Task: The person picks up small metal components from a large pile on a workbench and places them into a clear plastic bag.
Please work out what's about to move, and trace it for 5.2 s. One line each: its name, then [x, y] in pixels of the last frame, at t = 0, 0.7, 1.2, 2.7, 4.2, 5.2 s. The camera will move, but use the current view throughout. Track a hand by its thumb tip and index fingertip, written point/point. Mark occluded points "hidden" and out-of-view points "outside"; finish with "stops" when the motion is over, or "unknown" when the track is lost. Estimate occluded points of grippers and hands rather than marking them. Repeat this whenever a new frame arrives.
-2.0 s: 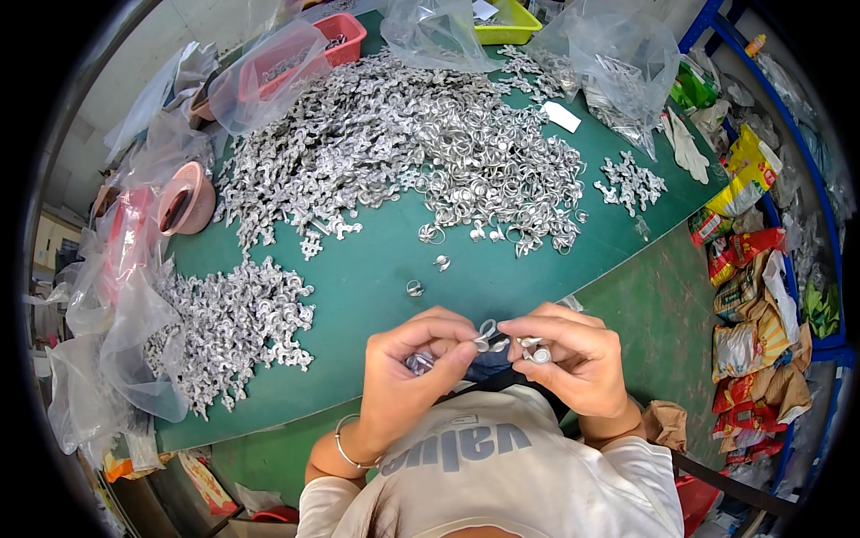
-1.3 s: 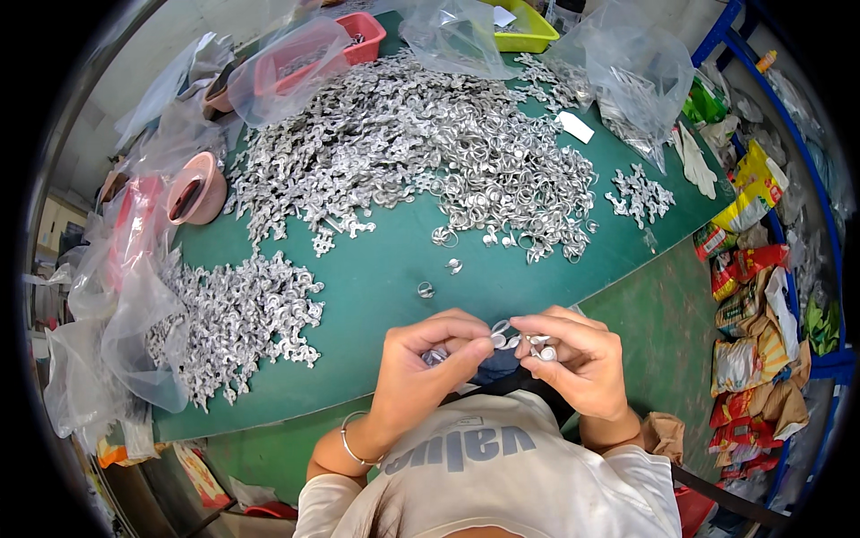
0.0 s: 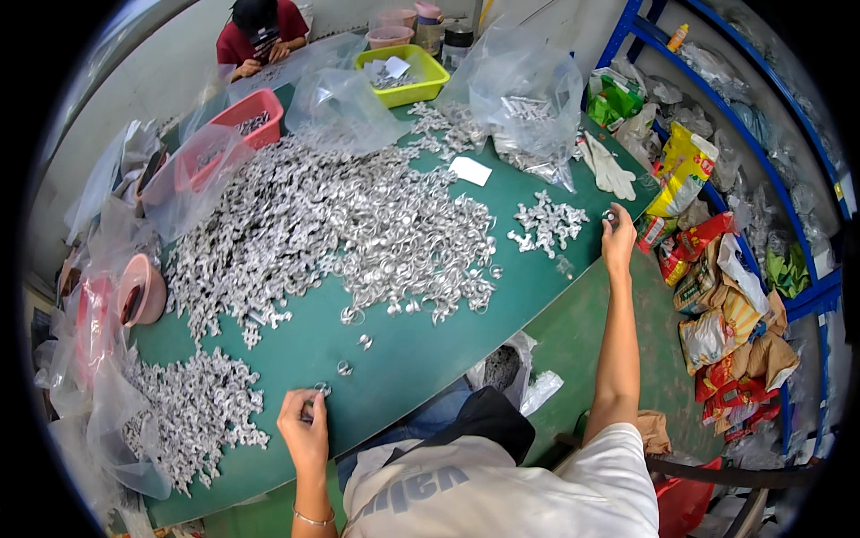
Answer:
crumpled clear plastic bag with a few parts: [343, 110] [343, 110] [343, 110] [343, 110] [338, 76] [303, 111]
left hand: [319, 398]/[317, 397] [319, 393]/[306, 381] [302, 398]/[287, 386] [379, 365]/[378, 350] [331, 380]/[323, 368] [338, 380]/[330, 368]
right hand: [606, 221]/[612, 205] [614, 193]/[618, 180] [616, 179]/[623, 176] [442, 302]/[433, 281] [388, 83]/[377, 77] [394, 181]/[394, 136]

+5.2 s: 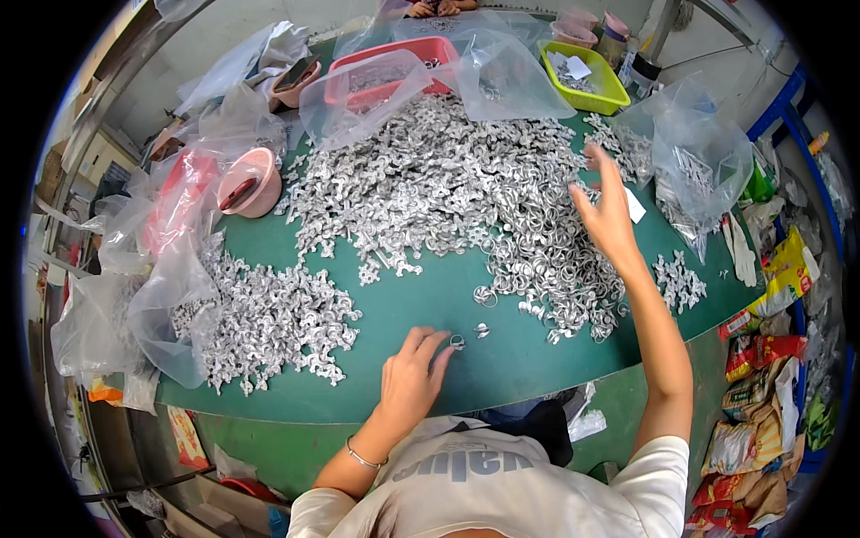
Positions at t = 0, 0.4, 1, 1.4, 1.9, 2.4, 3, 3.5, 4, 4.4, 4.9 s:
handful of metal rings: hidden hidden [457, 377] [471, 385] [469, 393] [461, 373] [485, 366] [495, 383] [504, 385] [489, 381] [461, 403]
left hand: [448, 351]/[445, 338] [464, 354]/[462, 339] [491, 368]/[492, 337] [514, 379]/[515, 355] [511, 388]/[517, 364] [498, 366]/[501, 329] [499, 383]/[506, 324] [508, 401]/[528, 356] [504, 397]/[527, 349] [486, 377]/[514, 352] [479, 371]/[492, 383]
right hand: [575, 189]/[590, 147] [525, 315]/[538, 305] [534, 346]/[528, 344] [528, 364]/[519, 365] [521, 375]/[510, 371] [533, 355]/[525, 345] [552, 370]/[540, 361] [506, 399]/[507, 389] [517, 396]/[513, 393] [497, 396]/[505, 385] [508, 351]/[515, 327]

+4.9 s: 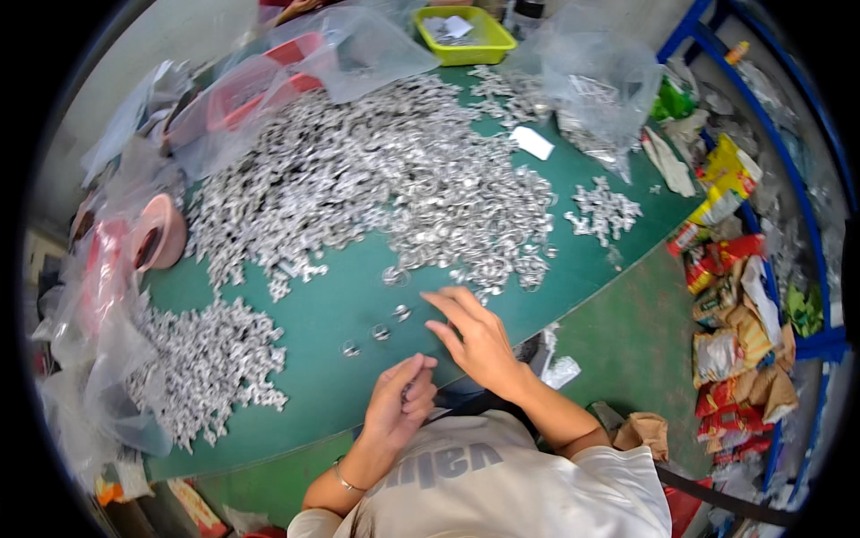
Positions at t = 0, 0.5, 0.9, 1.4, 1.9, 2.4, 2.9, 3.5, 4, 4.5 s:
handful of metal rings: [406, 394] [388, 378] [400, 386] [400, 393] [419, 398] [365, 394] [326, 388] [357, 401] [361, 410] [372, 412]
metal ring: [402, 312] [430, 340] [441, 356] [440, 363] [467, 370] [401, 364] [396, 335] [423, 374] [422, 382] [437, 403]
metal ring: [380, 332] [380, 332] [380, 332] [380, 332] [380, 332] [380, 332] [359, 356] [409, 366] [420, 386] [431, 401]
left hand: [414, 356]/[431, 364] [429, 367]/[413, 330] [444, 375]/[432, 340] [443, 379]/[437, 345] [464, 390]/[468, 358] [400, 377]/[400, 358] [343, 366]/[349, 358] [390, 384]/[395, 373] [394, 399]/[401, 394] [410, 410]/[414, 406]
right hand: [437, 327]/[437, 301] [445, 335]/[432, 342] [460, 357]/[432, 351] [455, 364]/[439, 359] [466, 370]/[471, 363] [431, 370]/[428, 347] [403, 341]/[402, 333] [418, 390]/[421, 372] [434, 378]/[429, 374] [453, 401]/[449, 393]

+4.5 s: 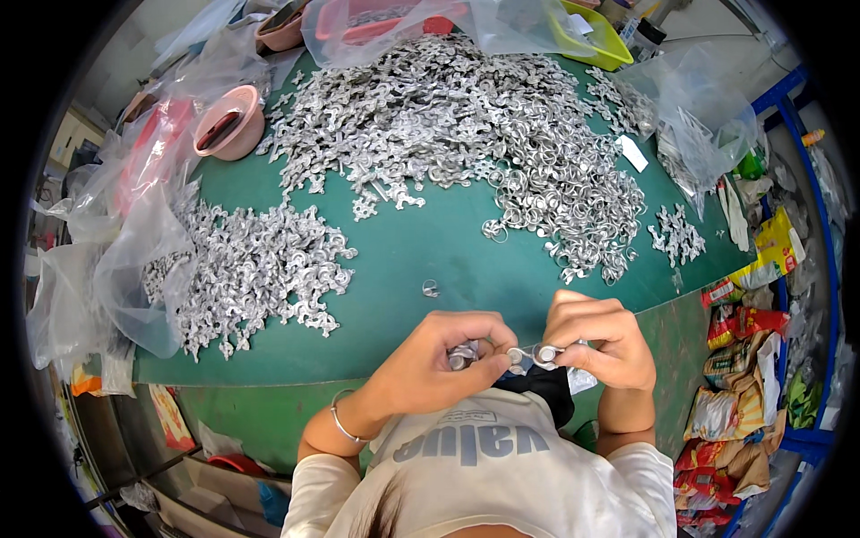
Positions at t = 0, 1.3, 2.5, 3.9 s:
handful of metal rings: [462, 355] [460, 365] [440, 330] [449, 300]
metal ring: [546, 355] [515, 354] hidden hidden
left hand: [507, 359]/[508, 357] [497, 372]/[498, 364] [487, 360]/[487, 342] [440, 298]/[435, 276]
right hand: [553, 358]/[548, 349] [526, 354]/[515, 348] [500, 346]/[499, 335] [498, 251]/[496, 237]

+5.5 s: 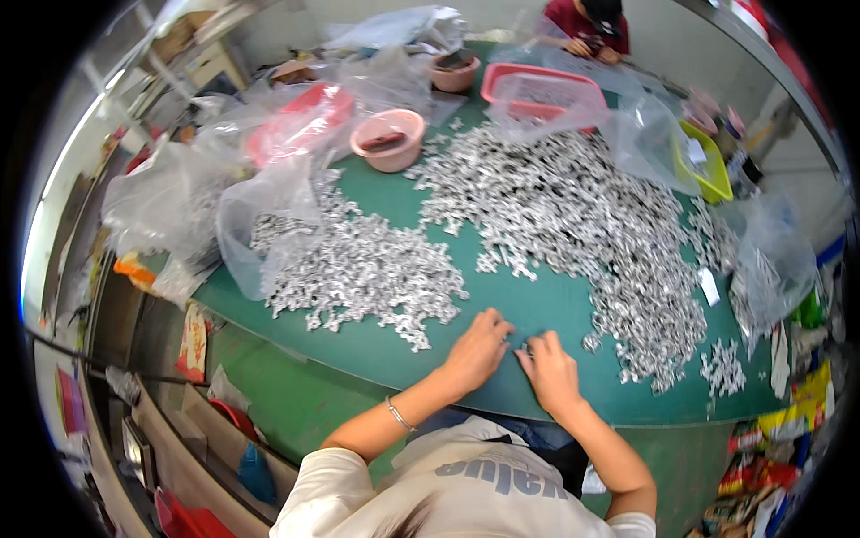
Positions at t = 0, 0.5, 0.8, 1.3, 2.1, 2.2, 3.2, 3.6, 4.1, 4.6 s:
handful of metal rings: hidden hidden hidden hidden [493, 328] [489, 321] [550, 367] [555, 377] [554, 371] [554, 362]
small cluster of metal rings: hidden [569, 343] [567, 347] [562, 350] [562, 357] [562, 357] [589, 381] [591, 386] [589, 385] [585, 377]
left hand: [502, 342]/[507, 328] [495, 344]/[510, 326] [500, 340]/[510, 322] [467, 308]/[467, 282] [497, 339]/[502, 319] [496, 330]/[500, 314] [550, 379]/[557, 334] [551, 391]/[559, 343] [558, 386]/[567, 352] [560, 376]/[565, 342]
right hand: [518, 356]/[529, 349] [581, 325]/[569, 332] [574, 327]/[560, 329] [572, 333]/[558, 330] [566, 339]/[555, 335] [565, 340]/[555, 336] [576, 362]/[571, 357] [585, 365]/[576, 362] [573, 365]/[573, 359] [570, 358]/[573, 351]

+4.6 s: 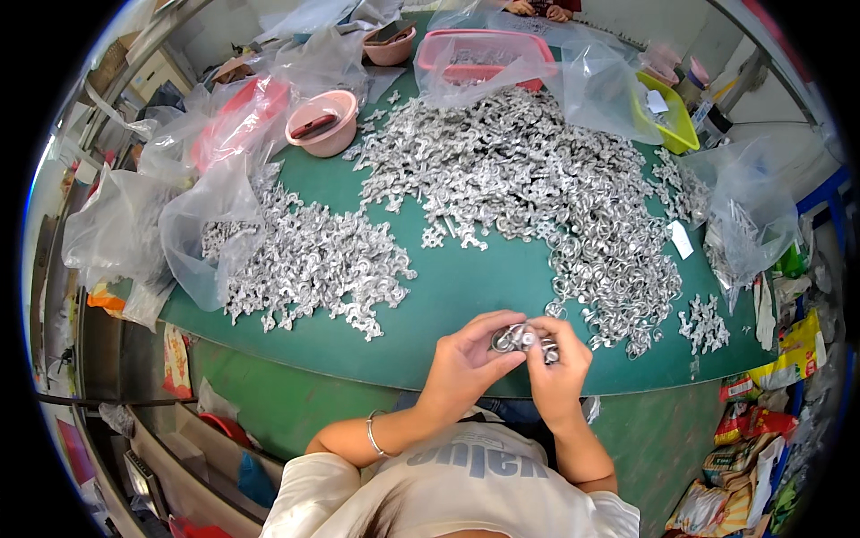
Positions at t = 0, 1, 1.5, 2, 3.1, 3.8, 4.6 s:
crumpled clear plastic bag with a few parts: [606, 91] [589, 79] [605, 77] stops
left hand: [520, 354]/[521, 316] [589, 72]/[582, 65] [579, 92]/[585, 83] unknown
right hand: [530, 333]/[533, 325] [569, 321]/[562, 315] [572, 322]/[564, 322] [602, 314]/[586, 326] unknown

